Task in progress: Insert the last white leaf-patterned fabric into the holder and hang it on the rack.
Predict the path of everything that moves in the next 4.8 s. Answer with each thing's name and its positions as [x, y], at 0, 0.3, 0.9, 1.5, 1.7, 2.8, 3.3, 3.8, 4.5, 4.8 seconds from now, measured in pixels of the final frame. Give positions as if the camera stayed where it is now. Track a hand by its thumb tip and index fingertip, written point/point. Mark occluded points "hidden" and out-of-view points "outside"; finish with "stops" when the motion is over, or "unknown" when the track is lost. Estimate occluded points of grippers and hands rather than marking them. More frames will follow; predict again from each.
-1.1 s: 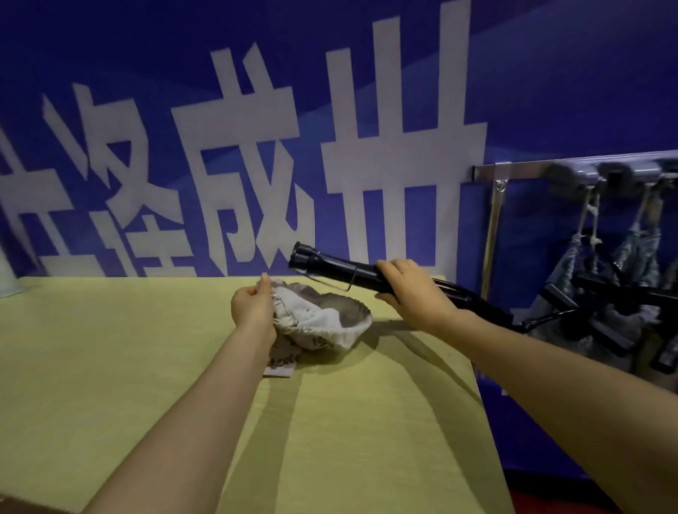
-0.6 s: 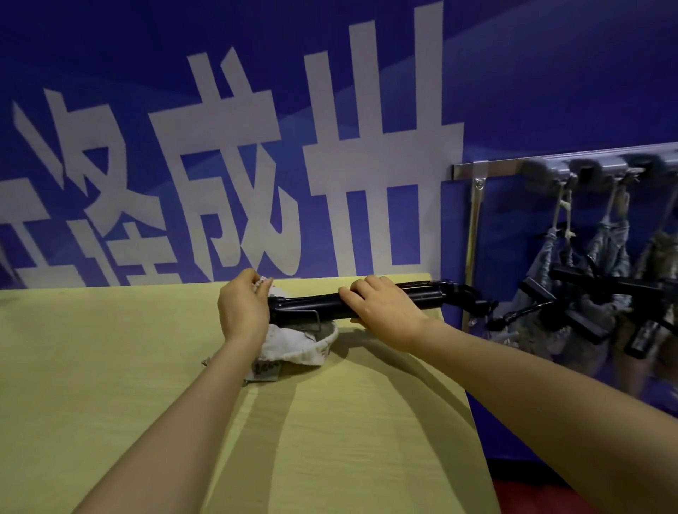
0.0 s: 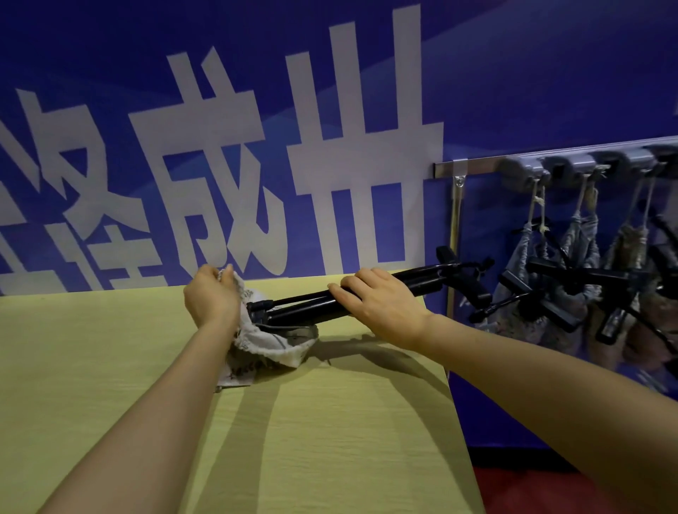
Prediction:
white leaf-patterned drawstring bag: [263, 347] [276, 345] [266, 339] [283, 335] [283, 338] [270, 343] [277, 346] [276, 352] [316, 337] [422, 341]
black folded holder stand: [366, 297] [367, 291] [382, 323] [384, 321] [387, 328] [381, 320] [372, 322] [389, 296] [372, 201] [454, 160]
left hand: [223, 263]/[225, 283] [288, 242]/[288, 267] [317, 316]/[311, 339] [353, 330]/[349, 311] [355, 333]/[350, 312] [309, 284]/[317, 286] [315, 286]/[326, 294] [367, 313]/[345, 308] [354, 242]/[331, 246] [462, 231]/[414, 232]
right hand: [363, 318]/[335, 284] [347, 317]/[322, 290] [334, 330]/[325, 300] [367, 328]/[369, 317] [394, 278]/[378, 265] [358, 316]/[375, 318] [393, 283]/[380, 307] [386, 274]/[362, 297] [385, 260]/[383, 265] [514, 207]/[505, 210]

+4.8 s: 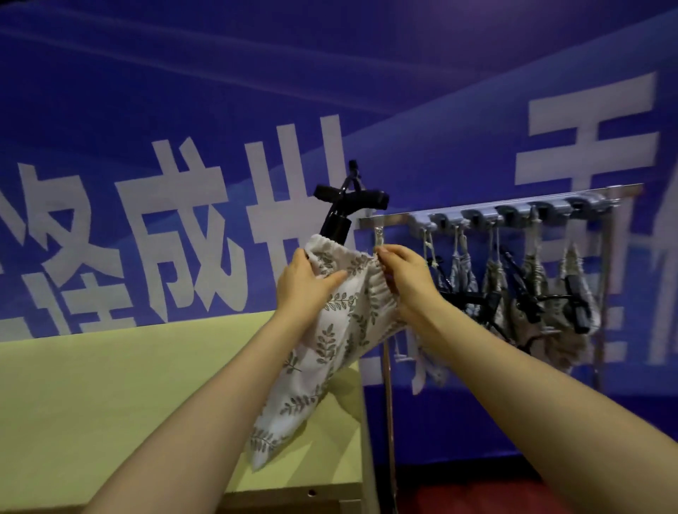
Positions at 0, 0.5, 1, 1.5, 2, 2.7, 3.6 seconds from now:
white leaf-patterned drawstring bag: [323, 339] [455, 338] [610, 389] [632, 393] [668, 339] [608, 306] [602, 308]
black folded holder stand: [337, 225] [463, 207] [562, 297] [621, 329] [659, 294] [603, 274] [605, 298]
left hand: [344, 267]/[316, 269] [481, 238]/[445, 234] [596, 316]/[557, 301] [643, 303]/[558, 281] [653, 242]/[636, 231] [591, 217]/[600, 223] [592, 231]/[607, 234]
right hand: [377, 252]/[370, 254] [527, 187]/[532, 190] [601, 226]/[611, 232] [624, 254]/[626, 260] [633, 223]/[627, 231] [606, 195]/[603, 201] [610, 206]/[610, 208]

